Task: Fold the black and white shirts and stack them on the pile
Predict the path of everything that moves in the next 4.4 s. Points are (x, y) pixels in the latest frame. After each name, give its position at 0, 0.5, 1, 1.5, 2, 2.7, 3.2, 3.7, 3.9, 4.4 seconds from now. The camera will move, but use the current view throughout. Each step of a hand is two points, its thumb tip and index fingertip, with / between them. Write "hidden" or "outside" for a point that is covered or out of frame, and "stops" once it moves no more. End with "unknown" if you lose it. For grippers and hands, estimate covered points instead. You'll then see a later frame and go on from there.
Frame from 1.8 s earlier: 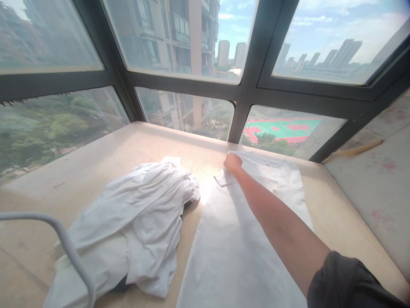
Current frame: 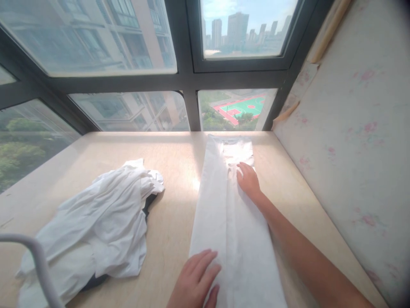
plain white shirt: (232, 222) (240, 212) (239, 208) (232, 197) (235, 199) (237, 213) (238, 213) (236, 207) (236, 201) (235, 198)
right hand: (238, 170)/(236, 164) (233, 168)/(231, 160) (232, 154)/(232, 154) (228, 139)/(228, 138) (236, 165)/(232, 160) (254, 248)/(240, 232) (252, 235)/(245, 233) (223, 150)/(225, 148) (225, 143)/(226, 139) (227, 138)/(225, 137)

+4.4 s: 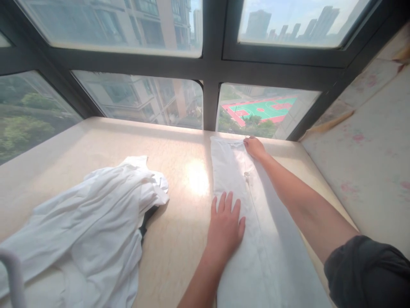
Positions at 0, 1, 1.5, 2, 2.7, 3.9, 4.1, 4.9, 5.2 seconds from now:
plain white shirt: (253, 221) (264, 256) (266, 277) outside (267, 254) (265, 256) (264, 255) (270, 262) (261, 247)
left hand: (245, 218)/(240, 201) outside outside unknown
right hand: (247, 143)/(244, 141) outside outside outside (307, 226)/(298, 217) (301, 232)/(294, 221) (300, 234)/(294, 226) (314, 233)/(309, 228) (298, 217)/(291, 208)

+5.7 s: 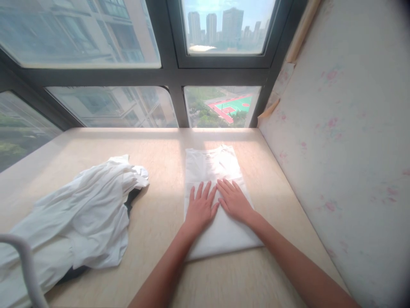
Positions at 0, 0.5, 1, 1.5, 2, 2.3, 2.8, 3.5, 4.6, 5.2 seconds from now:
plain white shirt: (218, 205) (216, 231) (214, 235) (213, 234) (213, 227) (214, 232) (214, 245) (212, 208) (214, 219) (229, 211)
left hand: (217, 204)/(217, 188) (211, 232)/(212, 211) (211, 295)/(214, 272) outside/(220, 285) (201, 292)/(215, 279) (182, 303)/(200, 288) (153, 290)/(157, 276) (177, 185)/(179, 181) (197, 220)/(194, 203) (192, 221)/(189, 207)
right hand: (221, 199)/(215, 186) (219, 226)/(212, 209) (240, 271)/(227, 252) (247, 296)/(235, 296) (250, 288)/(237, 286) (271, 280)/(253, 277) (286, 256)/(277, 246) (235, 170)/(231, 167) (224, 205)/(225, 190) (244, 194)/(245, 182)

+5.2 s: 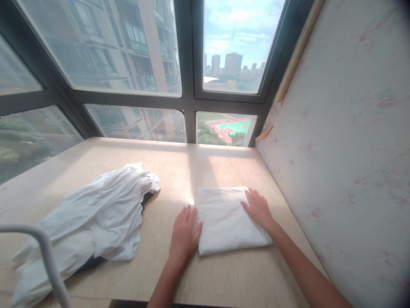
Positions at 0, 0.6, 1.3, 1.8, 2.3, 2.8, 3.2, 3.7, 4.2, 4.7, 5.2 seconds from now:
plain white shirt: (231, 219) (229, 212) (228, 207) (237, 183) (244, 166) (252, 171) stops
white T-shirt with cartoon mouse print: (108, 207) (108, 207) (108, 207) (108, 207) (108, 207) (108, 207) (108, 207) (108, 207) (107, 210) (193, 207) (186, 215)
left hand: (199, 223)/(196, 210) (197, 223)/(196, 211) (196, 223)/(196, 211) (194, 222)/(195, 211) (194, 222)/(195, 212) (193, 223)/(195, 213) (193, 225)/(195, 213) (142, 222)/(137, 211) (77, 195)/(74, 196) (194, 158)/(191, 146) (184, 206)/(178, 196)
right hand: (245, 203)/(246, 192) (227, 228)/(227, 212) (224, 228)/(224, 212) unknown

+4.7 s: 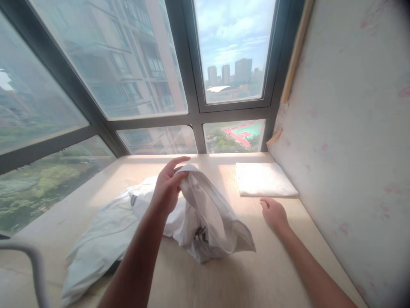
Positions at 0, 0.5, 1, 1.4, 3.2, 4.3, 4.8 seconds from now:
white T-shirt with cartoon mouse print: (199, 218) (198, 225) (199, 226) (206, 230) (221, 236) (231, 213) (236, 203)
left hand: (189, 173)/(189, 161) (191, 216)/(188, 207) (187, 220)/(187, 220) (175, 201)/(178, 203) (156, 186)/(156, 180) unknown
right hand: (264, 202)/(259, 202) (266, 202)/(261, 201) (237, 213)/(232, 208) (243, 197)/(245, 205) unknown

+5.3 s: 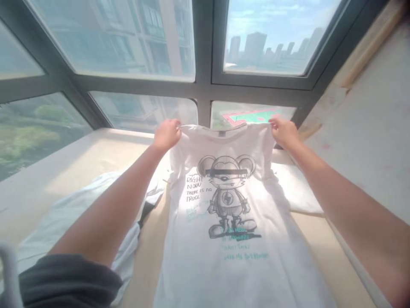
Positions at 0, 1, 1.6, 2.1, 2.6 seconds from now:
white T-shirt with cartoon mouse print: (229, 210) (233, 233) (231, 237) (232, 240) (231, 241)
left hand: (187, 131)/(182, 127) outside outside outside outside/(129, 289)
right hand: (273, 128)/(270, 123) (262, 297)/(249, 275) (263, 302)/(252, 278) (339, 298)/(337, 277) (329, 279)/(324, 264)

